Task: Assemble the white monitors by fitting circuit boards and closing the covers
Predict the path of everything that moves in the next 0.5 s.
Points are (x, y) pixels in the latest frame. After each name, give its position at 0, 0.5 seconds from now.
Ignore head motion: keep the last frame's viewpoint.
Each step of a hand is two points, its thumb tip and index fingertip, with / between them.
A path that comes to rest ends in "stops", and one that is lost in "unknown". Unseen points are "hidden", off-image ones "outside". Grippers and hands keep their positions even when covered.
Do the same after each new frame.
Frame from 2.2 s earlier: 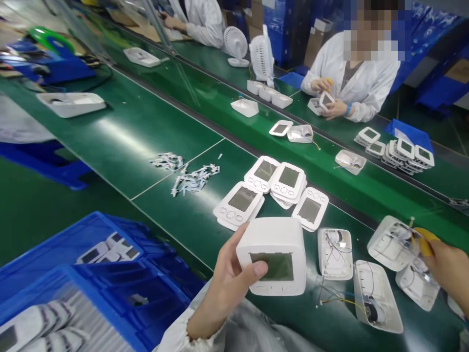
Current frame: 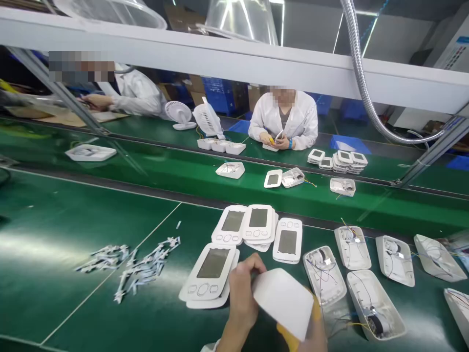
white monitor with screen: (284, 301) (290, 288)
left hand: (244, 260)/(265, 283) (254, 245)/(271, 270)

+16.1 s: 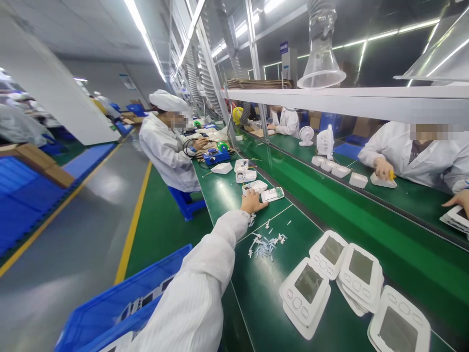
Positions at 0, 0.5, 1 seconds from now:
white back shell with wired front panel: (255, 187) (243, 190) (243, 190)
left hand: (265, 202)/(261, 194) (272, 216)/(274, 210) outside

